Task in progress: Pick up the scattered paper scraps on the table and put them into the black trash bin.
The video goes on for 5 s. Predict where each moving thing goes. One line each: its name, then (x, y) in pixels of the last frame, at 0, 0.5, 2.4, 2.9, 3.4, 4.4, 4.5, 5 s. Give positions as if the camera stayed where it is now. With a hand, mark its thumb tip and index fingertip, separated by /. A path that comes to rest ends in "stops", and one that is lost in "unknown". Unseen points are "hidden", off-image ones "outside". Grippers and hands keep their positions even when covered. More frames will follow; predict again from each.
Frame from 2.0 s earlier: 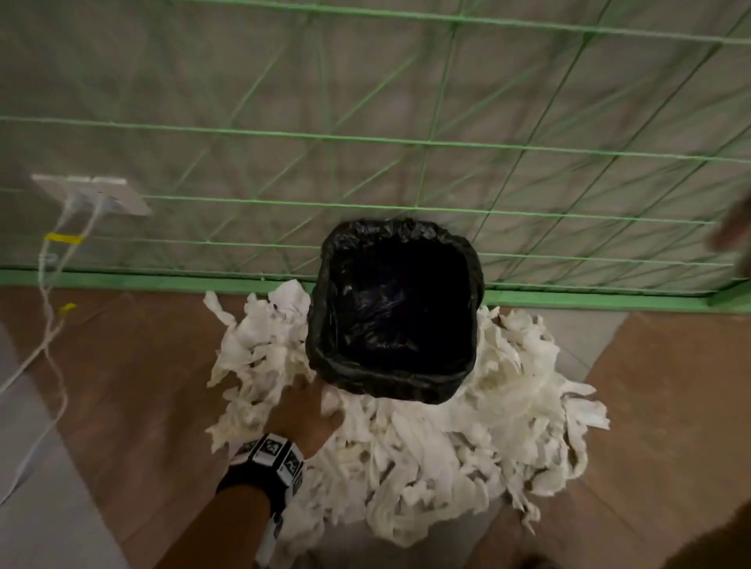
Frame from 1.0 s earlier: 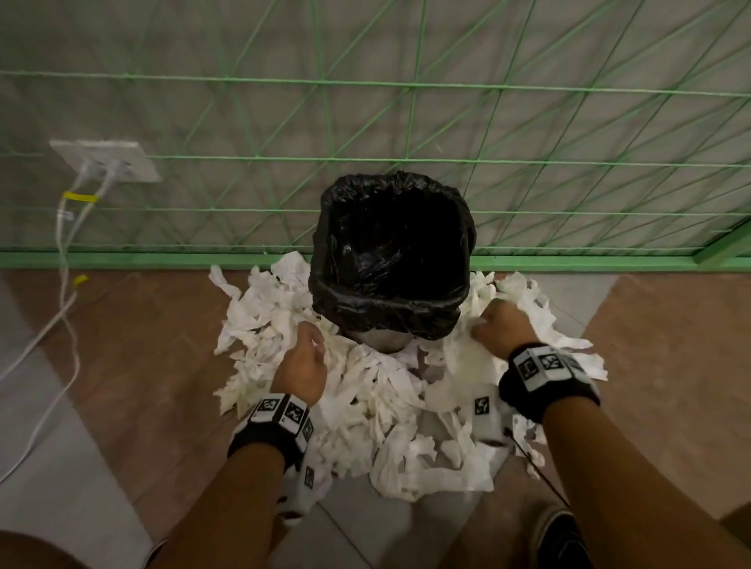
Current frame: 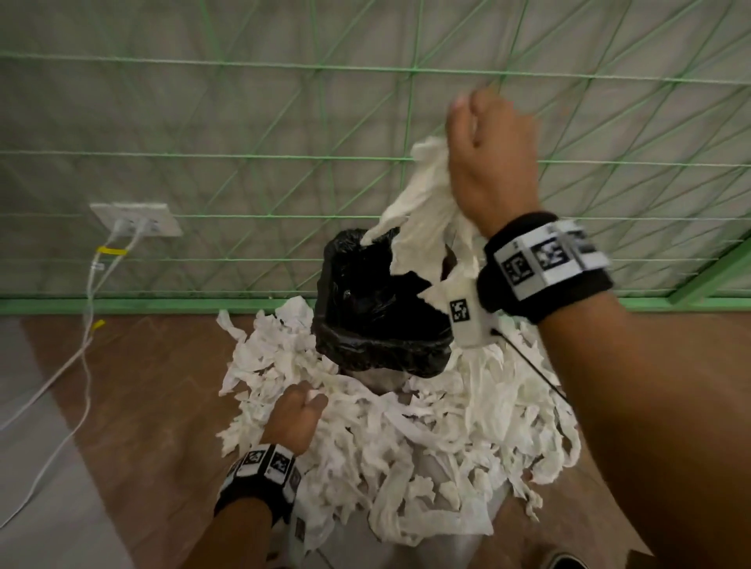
white paper scrap bunch: (425, 217) (377, 314) hidden hidden hidden hidden hidden hidden
white paper scrap bunch: (312, 405) (296, 348) (380, 294) hidden hidden hidden hidden hidden
white paper scrap bunch: hidden hidden (443, 179) (374, 302) (374, 302) (374, 302) hidden hidden
white paper strip: hidden hidden hidden (338, 397) (314, 355) (378, 195) (390, 276) (329, 289)
white paper scrap bunch: hidden hidden hidden hidden (479, 368) (484, 355) (484, 348) (491, 193)
left hand: (320, 394)/(313, 387) (297, 325)/(296, 330) (407, 492)/(401, 448) (336, 389)/(331, 382) (304, 327)/(317, 329) (393, 195)/(384, 189) (392, 276)/(397, 267) (320, 286)/(328, 273)
right hand: (459, 101)/(455, 140) (440, 262)/(430, 253) (444, 123)/(465, 116) (494, 303)/(495, 302) (480, 379)/(486, 378) (503, 354)/(502, 356) (508, 337)/(501, 341) (527, 120)/(520, 180)

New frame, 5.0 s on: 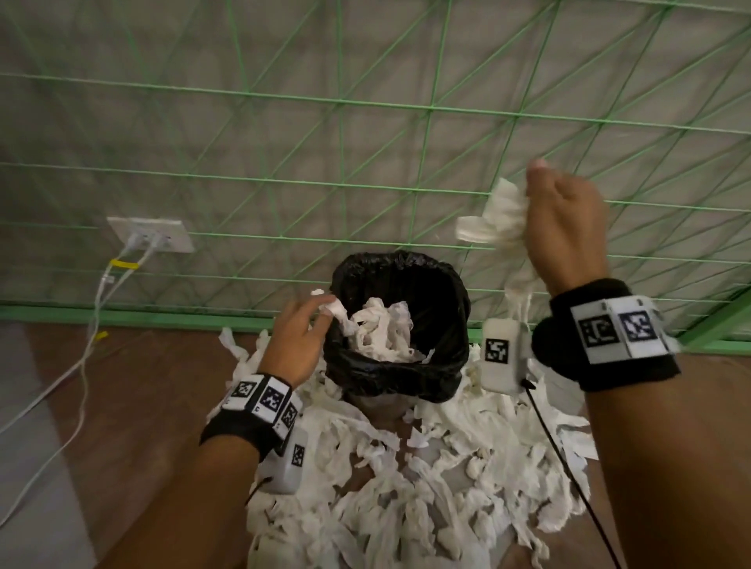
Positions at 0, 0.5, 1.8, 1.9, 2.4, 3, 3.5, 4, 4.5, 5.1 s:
white paper scrap bunch: (502, 225) (391, 314) (391, 314) (391, 314) hidden hidden hidden hidden hidden hidden
white paper scrap bunch: hidden hidden (512, 265) (503, 241) (391, 319) (391, 319) hidden hidden hidden hidden
white paper scrap bunch: hidden hidden (310, 411) (313, 414) (307, 404) (328, 252) (392, 312) (386, 318) stops
wide white paper scrap: hidden hidden hidden hidden hidden hidden hidden (502, 419) (506, 371) (477, 196)
left hand: (328, 309)/(336, 296) (330, 451)/(329, 418) (307, 391)/(294, 402) (300, 402)/(295, 406) (300, 401)/(292, 406) (313, 225)/(328, 236) (365, 323)/(380, 314) (330, 263)/(332, 274) (301, 458)/(310, 443) (305, 404)/(294, 390)
right hand: (542, 158)/(533, 215) (488, 268)/(483, 276) (551, 186)/(549, 216) (562, 138)/(559, 176) (415, 293)/(400, 294) (477, 292)/(476, 294) (485, 296)/(463, 277) (497, 433)/(496, 436) (511, 329)/(522, 334) (516, 179)/(509, 154)

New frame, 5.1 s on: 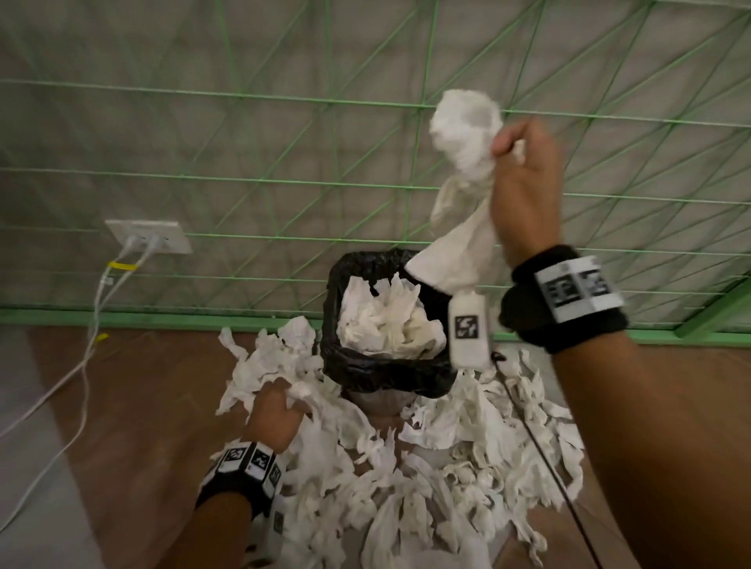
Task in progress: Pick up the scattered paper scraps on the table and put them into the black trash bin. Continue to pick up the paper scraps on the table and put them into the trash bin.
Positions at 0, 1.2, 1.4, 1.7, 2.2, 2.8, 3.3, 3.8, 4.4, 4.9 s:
wide white paper scrap: (464, 194) (393, 315) (393, 315) (393, 315) hidden hidden hidden hidden hidden hidden
white paper scrap bunch: (296, 397) (293, 349) (281, 345) (324, 246) (356, 297) (354, 299) (354, 299) (354, 299) (354, 299) hidden
white paper scrap bunch: hidden hidden hidden (458, 432) (479, 390) (462, 225) (393, 304) (393, 304) (393, 304) hidden
white paper strip: hidden hidden hidden hidden hidden hidden hidden (507, 440) (503, 312) (401, 294)
white paper scrap bunch: hidden hidden hidden hidden hidden hidden hidden (335, 436) (313, 420) (293, 392)
left hand: (303, 401)/(292, 388) (297, 308)/(308, 303) (281, 291)/(296, 303) (318, 200)/(331, 203) (380, 340)/(362, 364) (299, 336)/(304, 327) (336, 502)/(354, 455) (323, 431)/(323, 425) (317, 405)/(313, 408) (286, 358)/(296, 367)
right hand: (503, 176)/(496, 151) (471, 439)/(460, 406) (469, 449)/(453, 435) (457, 461)/(457, 462) (493, 351)/(495, 364) (500, 212)/(491, 198) (509, 393)/(526, 392) (500, 415)/(511, 422) (526, 278)/(528, 277) (390, 293)/(388, 310)

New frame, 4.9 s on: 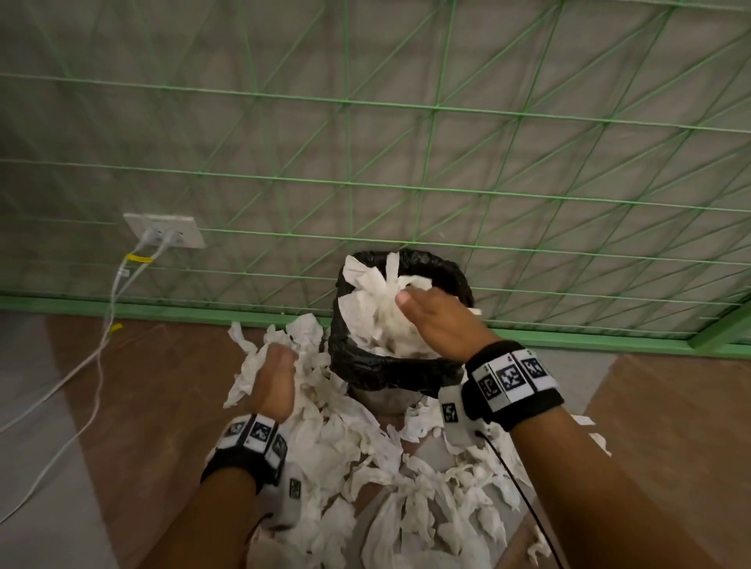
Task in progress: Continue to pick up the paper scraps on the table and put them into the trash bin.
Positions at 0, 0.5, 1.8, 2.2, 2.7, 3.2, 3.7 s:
white paper strip: (411, 293) (442, 298) hidden hidden hidden hidden hidden
white paper scrap bunch: (300, 387) (404, 303) (392, 310) hidden hidden hidden hidden
small white paper scrap: hidden hidden (510, 271) (422, 280) (423, 310) hidden hidden
long white paper strip: hidden hidden hidden (298, 426) (304, 346) (404, 337) (394, 363)
left hand: (295, 353)/(304, 362) (401, 302)/(408, 281) (318, 440)/(321, 426) (294, 434)/(292, 423) (292, 285)/(296, 271) (414, 268)/(424, 247) (306, 319)/(312, 307)
right hand: (400, 291)/(397, 308) (525, 404)/(537, 398) (530, 266)/(529, 256) (408, 296)/(413, 272) (515, 427)/(528, 417) (468, 504)/(475, 486) (496, 368)/(501, 368)

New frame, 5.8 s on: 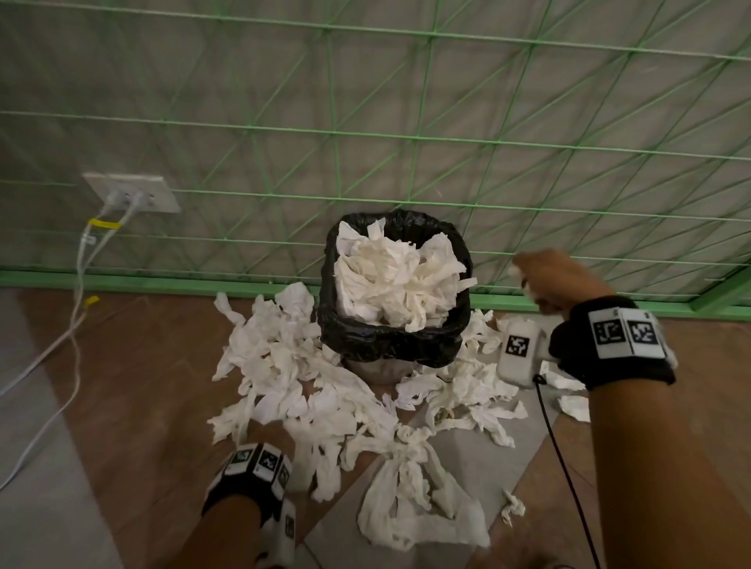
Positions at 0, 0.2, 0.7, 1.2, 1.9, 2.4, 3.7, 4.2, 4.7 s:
small white paper scrap: (519, 277) (496, 186) (382, 272) hidden hidden hidden hidden hidden hidden
white paper scrap bunch: (293, 446) (292, 417) (292, 281) (387, 276) (372, 280) (372, 280) hidden hidden hidden
small white paper scrap: hidden hidden hidden hidden (525, 388) (549, 213) (410, 278) hidden hidden
white paper scrap bunch: hidden hidden hidden hidden hidden hidden (376, 135) (379, 271) (359, 275)
white paper scrap bunch: hidden hidden hidden hidden hidden hidden (487, 428) (537, 313) (415, 252)
left hand: (285, 436)/(276, 425) (294, 391)/(276, 389) (290, 270)/(299, 251) (386, 294)/(386, 291) (272, 269)/(277, 270) (269, 385)/(257, 370) (350, 143)/(373, 131) (386, 297)/(373, 287) (282, 296)/(284, 295)
right hand: (517, 270)/(512, 283) (506, 157)/(500, 186) (507, 216)/(498, 218) (553, 382)/(572, 392) (530, 374)/(533, 377) (559, 181)/(555, 214) (472, 418)/(494, 411) (543, 320)/(555, 325) (424, 256)/(426, 229)

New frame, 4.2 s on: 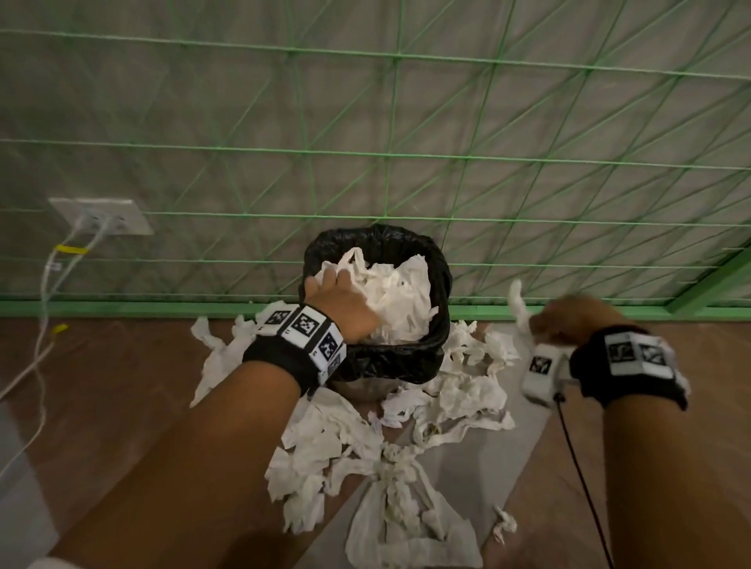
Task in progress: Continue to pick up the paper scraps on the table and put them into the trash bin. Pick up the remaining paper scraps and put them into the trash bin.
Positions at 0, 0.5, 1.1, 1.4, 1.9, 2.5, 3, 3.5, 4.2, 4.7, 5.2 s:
white paper scrap bunch: (358, 287) (338, 293) (338, 293) (338, 293) (338, 293) hidden hidden hidden hidden hidden hidden
white paper scrap bunch: (519, 323) (395, 267) (382, 266) (382, 266) (382, 266) hidden hidden hidden hidden hidden hidden
white paper scrap bunch: hidden hidden (478, 370) (483, 352) (431, 210) (382, 286) hidden hidden hidden hidden hidden
white paper scrap bunch: hidden hidden (245, 365) (253, 363) (251, 362) (257, 241) (379, 274) (366, 248) (352, 272) (345, 281) hidden
white paper scrap bunch: hidden hidden hidden hidden hidden hidden (503, 352) (475, 338) (507, 278) (403, 210) (382, 295)
left hand: (365, 314)/(353, 303) (259, 316)/(262, 315) (286, 393)/(278, 386) (259, 378)/(258, 382) (262, 367)/(256, 383) (243, 161)/(273, 205) (374, 291)/(374, 287) (348, 258)/(359, 231) (349, 310)/(371, 303) (343, 243)/(352, 233) (348, 318)/(346, 299)
right hand: (523, 330)/(534, 335) (400, 272)/(401, 244) (462, 394)/(475, 391) (499, 338)/(499, 345) (463, 184)/(458, 188) (497, 235)/(493, 244) (512, 358)/(526, 364) (446, 347)/(449, 337) (519, 254)/(526, 257) (432, 178)/(429, 168) (492, 314)/(492, 312)

